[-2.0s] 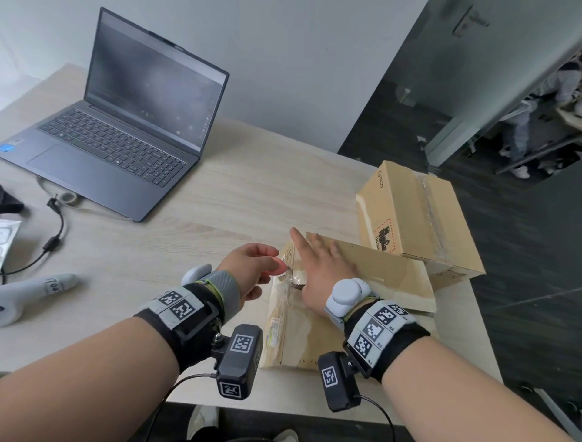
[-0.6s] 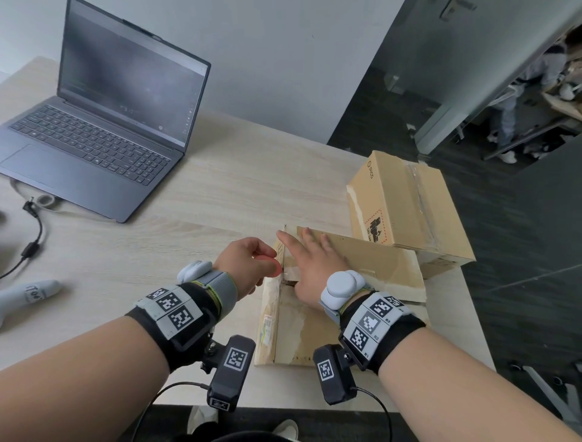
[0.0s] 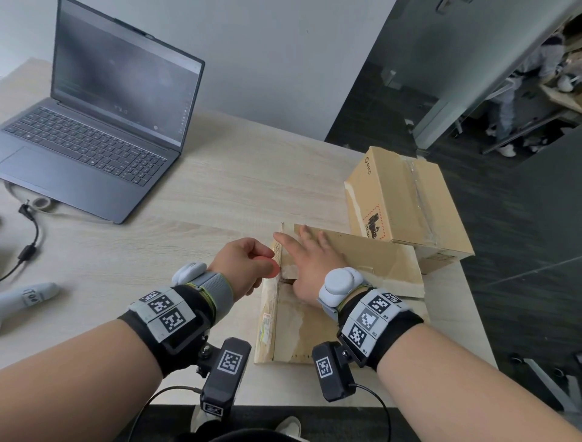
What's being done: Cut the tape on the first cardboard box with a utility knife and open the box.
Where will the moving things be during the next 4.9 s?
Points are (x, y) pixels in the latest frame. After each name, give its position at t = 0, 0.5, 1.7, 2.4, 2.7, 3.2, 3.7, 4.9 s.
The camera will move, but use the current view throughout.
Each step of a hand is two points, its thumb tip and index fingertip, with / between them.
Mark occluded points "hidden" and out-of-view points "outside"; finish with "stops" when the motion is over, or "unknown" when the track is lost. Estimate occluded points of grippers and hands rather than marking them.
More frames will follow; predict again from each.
small pink oval utility knife: (274, 269) (275, 270) (265, 270) (271, 272) (271, 277) (259, 268) (329, 245) (433, 351)
left hand: (274, 266)/(271, 257) (274, 270)/(270, 261) (276, 266)/(263, 265) (278, 264)/(260, 262) (276, 273)/(259, 270) (268, 261)/(248, 261) (334, 241)/(321, 247) (435, 310)/(421, 297)
right hand: (294, 278)/(277, 232) (291, 277)/(276, 235) (290, 278)/(276, 238) (298, 278)/(276, 241) (303, 277)/(276, 240) (302, 280)/(281, 237) (330, 254)/(326, 243) (432, 328)/(428, 322)

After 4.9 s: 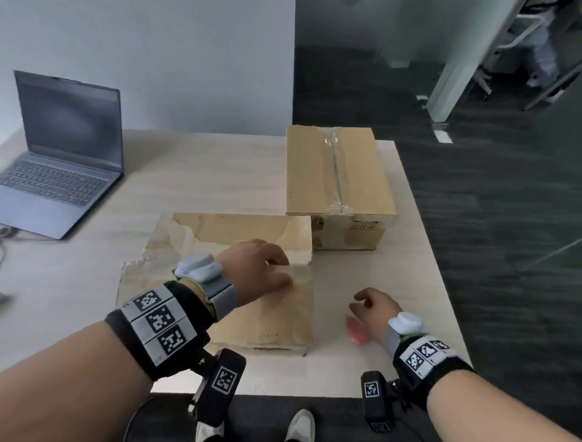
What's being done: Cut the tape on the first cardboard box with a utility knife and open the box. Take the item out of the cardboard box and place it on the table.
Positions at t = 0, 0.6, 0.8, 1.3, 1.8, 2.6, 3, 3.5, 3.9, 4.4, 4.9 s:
cardboard box with torn tape marks: (223, 281) (228, 292) (223, 314) (237, 296) (209, 302) (212, 297) (210, 319) (209, 312) (227, 285) (194, 293) (175, 286)
left hand: (293, 276)/(288, 265) (191, 335)/(181, 316) (170, 378)/(176, 338) (181, 355)/(208, 322) (149, 352)/(164, 299) (142, 361)/(134, 328) (143, 352)/(145, 305) (190, 277)/(200, 235) (201, 235)/(206, 195) (149, 232)/(153, 209) (139, 214)/(134, 217)
right hand: (352, 304)/(354, 299) (284, 269)/(290, 268) (278, 269)/(285, 270) (226, 312)/(226, 303) (218, 298)/(238, 299) (255, 362)/(286, 359) (242, 348)/(278, 327) (266, 268)/(276, 228) (288, 235)/(298, 207) (249, 231)/(251, 211) (224, 240)/(225, 236)

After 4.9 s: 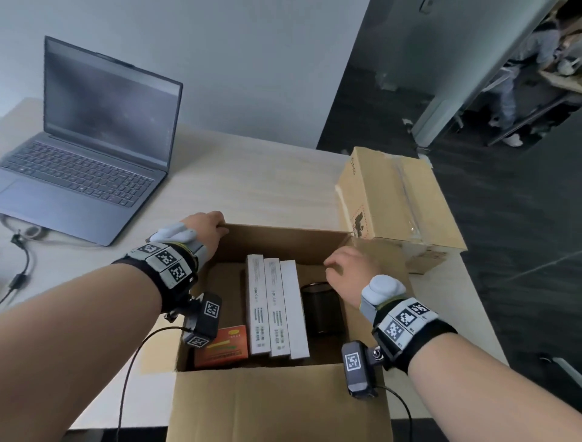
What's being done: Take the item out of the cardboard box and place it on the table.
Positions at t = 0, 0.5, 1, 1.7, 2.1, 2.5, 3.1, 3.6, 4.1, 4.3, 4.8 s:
cardboard box with torn tape marks: (277, 310) (284, 289) stops
black mesh pen cup: (322, 308) (322, 308) (342, 268) (460, 311) (458, 301) stops
bunch of slim white boxes: (276, 307) (276, 307) (274, 301) (325, 286) (447, 278) (520, 345) (504, 376) (499, 350) stops
left hand: (223, 228)/(217, 230) (280, 271)/(271, 251) (315, 284)/(279, 262) (373, 268)/(354, 230) (497, 256)/(475, 213) (570, 331)/(556, 287) (481, 316)/(480, 302) (460, 302)/(462, 290) (382, 286)/(388, 284) (304, 290)/(309, 290) (199, 309)/(217, 270)
right hand: (331, 267)/(323, 261) (319, 288)/(313, 270) (380, 262)/(386, 267) (466, 322)/(461, 316) (489, 287)/(483, 275) (541, 343)/(525, 309) (493, 373)/(523, 341) (471, 346)/(505, 321) (433, 283)/(429, 272) (340, 315)/(338, 316) (222, 347)/(222, 328)

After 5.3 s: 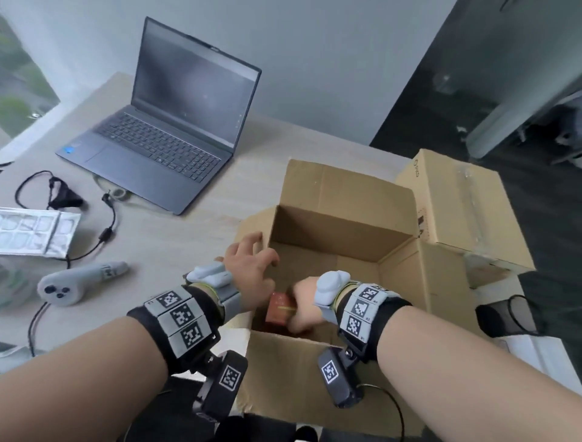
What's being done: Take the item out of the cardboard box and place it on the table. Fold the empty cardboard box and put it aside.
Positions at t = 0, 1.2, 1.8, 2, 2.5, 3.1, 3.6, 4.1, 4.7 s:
cardboard box with torn tape marks: (336, 278) (336, 278) (336, 278) (338, 288) (340, 291) (349, 265) (325, 198) (318, 300) (327, 296)
small pink oval utility knife: (477, 373) (477, 373) (477, 373) (477, 373) (477, 373) (477, 373) (477, 373) (477, 373) (456, 372)
small orange box: (281, 310) outside (486, 324) (473, 320) (477, 324) stops
left hand: (267, 279)/(277, 260) (496, 346)/(489, 345) (476, 340)/(473, 333) (469, 350)/(453, 307) (425, 395)/(403, 351) (310, 304)/(296, 255) (234, 282)/(207, 265) (286, 315)/(256, 278) (340, 312)/(322, 277)
right hand: (292, 331)/(297, 317) outside (494, 332)/(500, 323) (480, 320)/(485, 312) (469, 369)/(440, 321) (391, 328)/(389, 317) (410, 283)/(401, 271) (398, 368)/(380, 363) (462, 383)/(446, 362)

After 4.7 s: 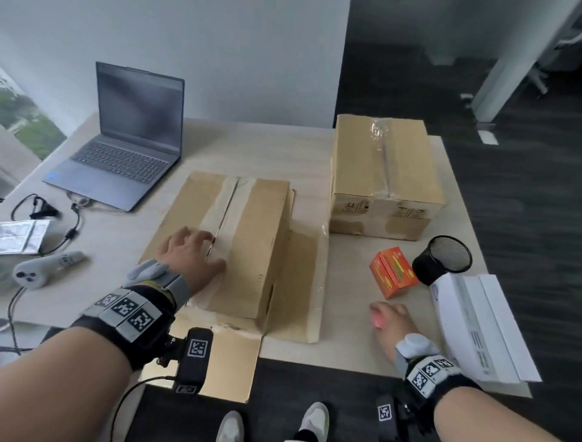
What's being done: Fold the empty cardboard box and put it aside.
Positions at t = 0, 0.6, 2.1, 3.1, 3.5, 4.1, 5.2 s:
cardboard box with torn tape marks: (232, 255) (228, 275) (203, 264) (203, 264) (203, 264) (212, 251) (221, 251)
small pink oval utility knife: (378, 318) (296, 216) (245, 195) (243, 202) (244, 223) (238, 205) (205, 295)
left hand: (221, 261)/(210, 234) (193, 249)/(191, 251) (222, 232)/(226, 191) (223, 231)/(226, 191) (220, 228)/(224, 192) (215, 245)/(230, 198) (213, 236)/(228, 198)
right hand: (381, 326)/(371, 310) (290, 218)/(285, 218) (235, 193)/(237, 194) (234, 199)/(239, 199) (233, 221)/(239, 220) (227, 203)/(234, 199) (193, 293)/(188, 294)

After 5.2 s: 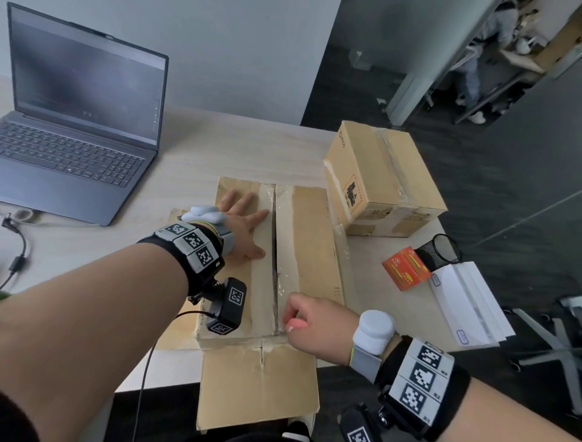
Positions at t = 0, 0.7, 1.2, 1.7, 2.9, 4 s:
cardboard box with torn tape marks: (268, 269) (261, 257) (289, 259) stops
small pink oval utility knife: (296, 324) (352, 255) (360, 288) (350, 283) (338, 296) (360, 281)
left hand: (262, 254)/(264, 210) (294, 290)/(287, 243) (329, 317)/(316, 273) (319, 313)/(320, 277) (315, 303)/(317, 271) (308, 272)/(319, 233)
right hand: (293, 326)/(286, 328) (348, 252)/(346, 251) (357, 288)/(348, 282) (343, 281)/(338, 273) (333, 292)/(330, 288) (356, 276)/(353, 272)

